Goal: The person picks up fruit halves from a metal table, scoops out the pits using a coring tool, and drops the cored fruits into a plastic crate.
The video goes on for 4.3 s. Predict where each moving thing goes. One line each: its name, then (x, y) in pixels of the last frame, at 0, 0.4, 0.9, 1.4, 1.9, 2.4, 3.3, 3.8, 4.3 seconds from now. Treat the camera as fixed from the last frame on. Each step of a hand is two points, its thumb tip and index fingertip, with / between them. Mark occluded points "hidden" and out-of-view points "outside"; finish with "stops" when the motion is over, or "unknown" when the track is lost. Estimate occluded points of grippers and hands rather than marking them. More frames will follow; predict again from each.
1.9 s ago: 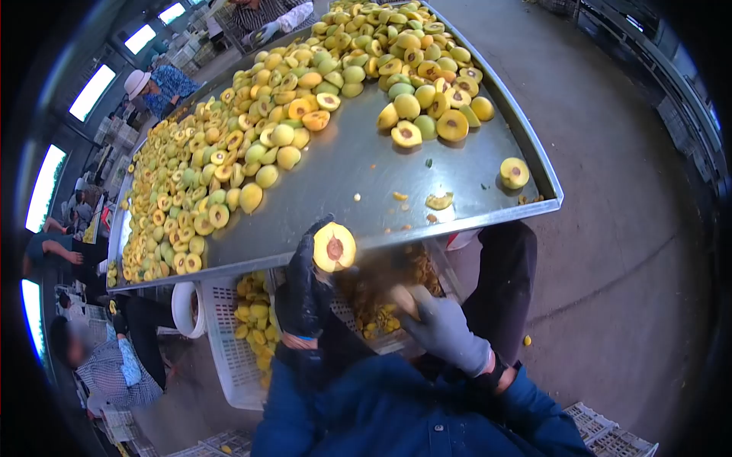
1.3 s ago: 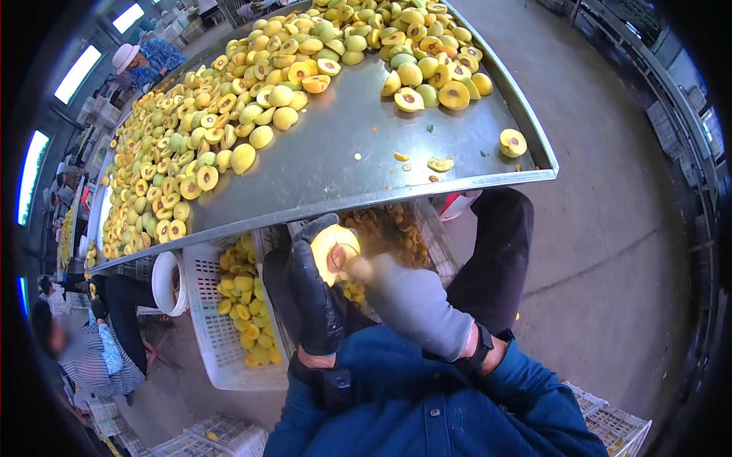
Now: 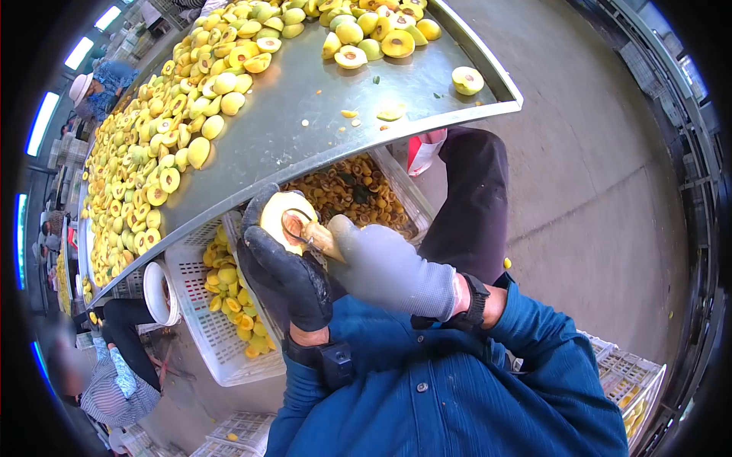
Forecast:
wooden-handled coring tool: (318, 236) (323, 235) (327, 252) (333, 264) (327, 249) (388, 206) (435, 193) (442, 190) (429, 190)
yellow peach half: (287, 221) (298, 218) (300, 227) (314, 241) (283, 206) (212, 260) hidden hidden hidden
green-skinned peach half: (369, 49) (369, 49) (369, 49) (369, 49) (369, 49) (369, 49) (369, 97) (367, 110) (367, 110)
large orange-yellow peach half: (398, 43) (398, 43) (398, 43) (398, 43) (398, 43) (398, 43) (402, 50) (405, 82) (405, 82)
golden-skinned peach half: (428, 30) (428, 30) (428, 30) (428, 30) (428, 30) (428, 30) (428, 30) (429, 31) (420, 49)
pale yellow peach half: hidden hidden hidden hidden hidden (416, 35) (416, 35) (408, 48) (424, 110)
left hand: (247, 230)/(271, 197) (260, 216)/(282, 194) (250, 216)/(299, 194) (262, 226)/(306, 216) (255, 206)/(272, 178) (202, 257)/(190, 253) (341, 77)/(338, 57) (433, 20)/(426, 1) (330, 82)/(338, 59)
right hand: (331, 263)/(339, 238) (340, 264)/(346, 241) (334, 284)/(333, 266) (346, 287)/(337, 269) (340, 263)/(341, 251) (394, 217)/(403, 210) (432, 212)/(431, 180) (438, 205)/(438, 182) (427, 200)/(435, 192)

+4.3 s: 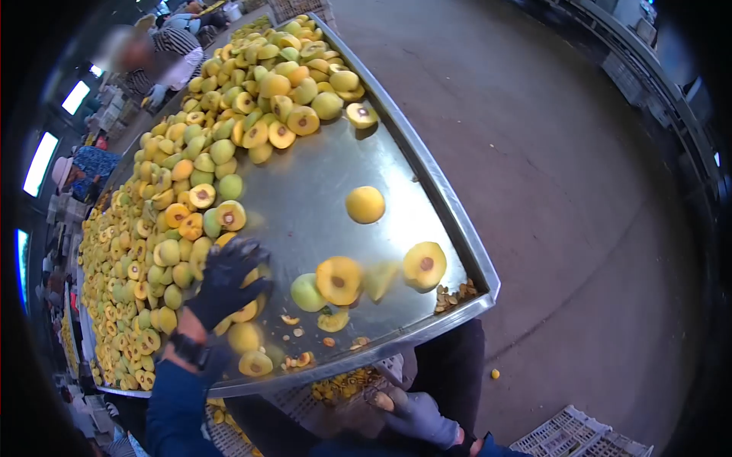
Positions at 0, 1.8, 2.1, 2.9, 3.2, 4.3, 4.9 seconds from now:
wooden-handled coring tool: (381, 400) hidden (383, 395) (378, 392) (375, 398) (284, 437) (284, 451)
yellow peach half: hidden hidden hidden hidden hidden (256, 446) outside
golden-skinned peach half: (365, 205) (365, 205) (365, 205) (365, 206) (305, 268) stops
pale yellow peach half: (381, 280) (371, 249) stops
yellow peach half: hidden (348, 149) (347, 172) (302, 284) (288, 324) (281, 348) (281, 348)
left hand: (263, 277)/(265, 245) (355, 126)/(352, 102) (291, 178)/(288, 153) (364, 199)/(358, 172) (285, 267)/(290, 255) (247, 452)/(235, 415) outside/(232, 430)
right hand: (378, 413)/(386, 401) (379, 409)/(385, 391) (378, 407)/(383, 387) (372, 408)/(380, 396) (370, 410)/(383, 403) (273, 452)/(271, 437) outside/(280, 456)

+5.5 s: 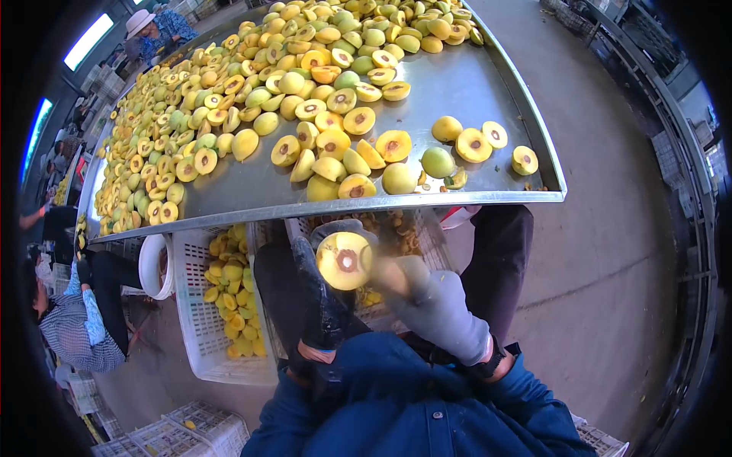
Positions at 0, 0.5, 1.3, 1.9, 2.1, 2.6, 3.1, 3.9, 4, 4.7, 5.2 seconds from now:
wooden-handled coring tool: (388, 273) (381, 289) (389, 291) (395, 310) (395, 315) (382, 283) (407, 294) (406, 266) (389, 273) (384, 292) (385, 324)
yellow peach half: (344, 260) (357, 275) (379, 275) (403, 288) (405, 292) (329, 250) hidden hidden hidden hidden hidden
orange-yellow peach half: (393, 145) (393, 145) (393, 145) (393, 145) (393, 145) (393, 145) (393, 145) (377, 238) (373, 250) (376, 267) (381, 287)
left hand: (298, 254)/(343, 228) (301, 244)/(363, 236) (342, 240)/(388, 246) (388, 274)/(402, 262) (384, 272)/(409, 268) (308, 245)/(327, 225) (375, 144)/(382, 119) (396, 231)/(372, 196) (383, 236)/(362, 201) (350, 250)/(367, 214) (349, 273)/(383, 240)
right hand: (380, 291)/(391, 271) (379, 304)/(400, 298) (389, 312)/(399, 300) (395, 330)/(394, 315) (395, 341)/(386, 329) (390, 306)/(400, 295) (410, 307)/(417, 298) (398, 280)/(418, 268) (388, 293)/(407, 283) (383, 323)/(382, 308) (388, 357)/(386, 366)

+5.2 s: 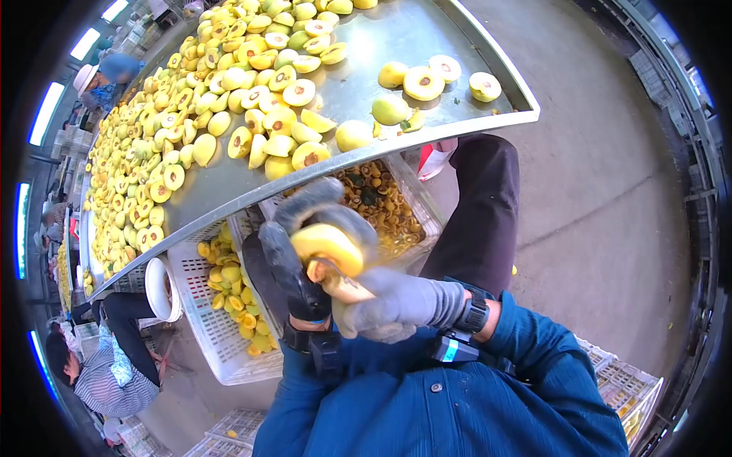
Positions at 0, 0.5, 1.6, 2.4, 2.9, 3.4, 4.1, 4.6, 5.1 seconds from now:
wooden-handled coring tool: (341, 286) (378, 258) (400, 190) (368, 213) (383, 205) (356, 244) (364, 235) (374, 217) (369, 237)
orange-yellow peach half: (327, 247) (240, 245) hidden hidden hidden hidden hidden hidden hidden
green-skinned peach half: (390, 109) (390, 109) (355, 151) (345, 194) (346, 177) (326, 227) (338, 226) (349, 205) (349, 218)
left hand: (281, 239)/(319, 198) (208, 242)/(214, 219) (360, 158)/(356, 130) (322, 198)/(317, 177) (359, 188)/(336, 127) (332, 212)/(325, 186) (345, 209)/(339, 191) (316, 168)/(350, 158) (314, 188)/(353, 171)
right hand: (348, 322)/(355, 332) (386, 271)/(393, 256) (395, 208)/(408, 189) (388, 233)/(390, 220) (371, 242)/(371, 237) (368, 266)/(379, 247) (388, 255)/(394, 237) (383, 249)/(393, 229) (368, 269)/(375, 260)

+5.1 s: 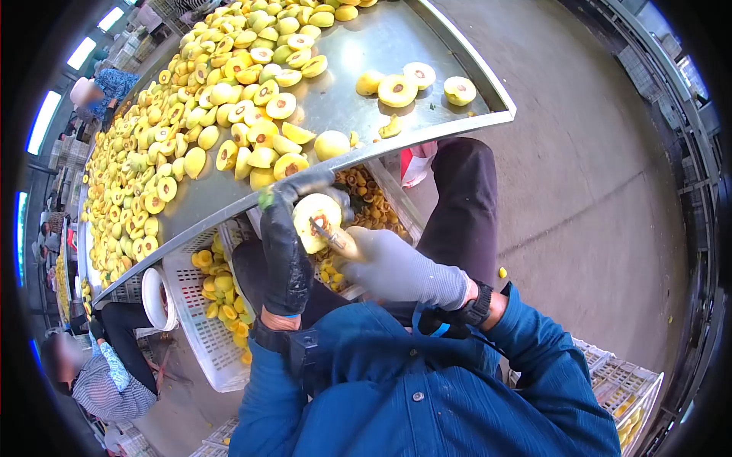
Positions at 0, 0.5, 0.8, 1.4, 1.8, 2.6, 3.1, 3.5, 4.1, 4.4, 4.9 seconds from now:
wooden-handled coring tool: (339, 240) (340, 256) (336, 258) (328, 254) (328, 249) (382, 238) (462, 148) (381, 139) (304, 240) (301, 241) (301, 234)
green-skinned peach half: (317, 222) (319, 238) (318, 237) (308, 229) (302, 220) hidden hidden hidden hidden hidden hidden
large orange-yellow peach half: (397, 90) (397, 90) (397, 90) (397, 90) (397, 90) (397, 90) (398, 100) (324, 168) (269, 227) (271, 228) (276, 222)
left hand: (280, 194)/(320, 178) (288, 226)/(296, 202) (275, 218)/(311, 208) (264, 214)/(304, 198) (262, 206)/(291, 187) (359, 104)/(347, 85) (410, 102)/(400, 87) (292, 159)/(307, 134) (229, 241)/(247, 194) (238, 237)/(245, 199) (241, 229)/(247, 189)
right hand: (337, 270)/(346, 262) (343, 282)/(342, 264) (344, 286)/(344, 271) (340, 272)/(346, 264) (345, 257)/(342, 244) (382, 249)/(391, 238) (437, 155)/(443, 147) (358, 172)/(372, 157) (315, 259)/(324, 249) (314, 263)/(323, 248) (311, 261)/(322, 240)

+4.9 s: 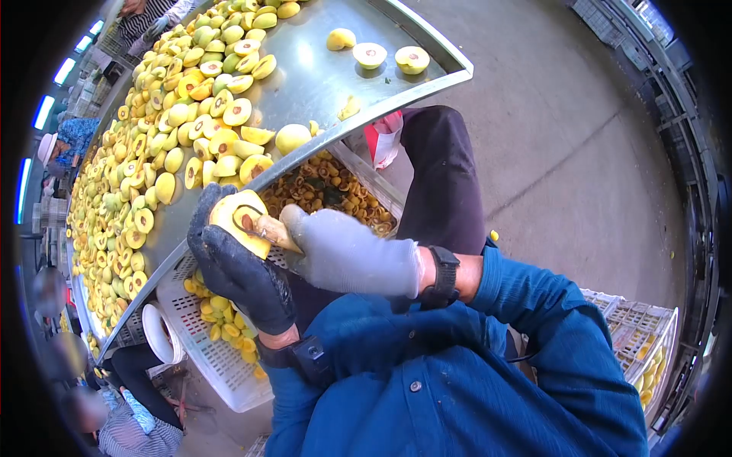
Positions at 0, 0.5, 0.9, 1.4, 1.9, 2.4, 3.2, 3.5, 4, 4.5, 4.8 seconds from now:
wooden-handled coring tool: (272, 231) (292, 220) (289, 257) (296, 255) (303, 252) (299, 257) (321, 250) (319, 267) (309, 257) (319, 258) (326, 252)
large orange-yellow peach half: (241, 223) (256, 215) (261, 251) (260, 248) (266, 247) (273, 250) (287, 226) (291, 239) (279, 233) (281, 249) (286, 248)
left hand: (206, 235)/(208, 196) (231, 235)/(220, 198) (228, 245)/(232, 215) (226, 239)/(247, 211) (234, 240)/(251, 211) (242, 256)/(239, 233) (259, 224)/(271, 196) (240, 228)/(285, 199) (235, 243)/(264, 200) (247, 249)/(274, 222) (257, 258)/(277, 235)
right hand: (288, 256)/(295, 233) (293, 255)/(299, 249) (292, 269)/(315, 254) (315, 279)/(319, 258) (314, 290)/(315, 265) (319, 270)/(328, 253) (333, 278)/(328, 262) (328, 295)/(325, 287) (329, 274)/(327, 254) (326, 271)/(324, 258) (325, 268)/(317, 252)

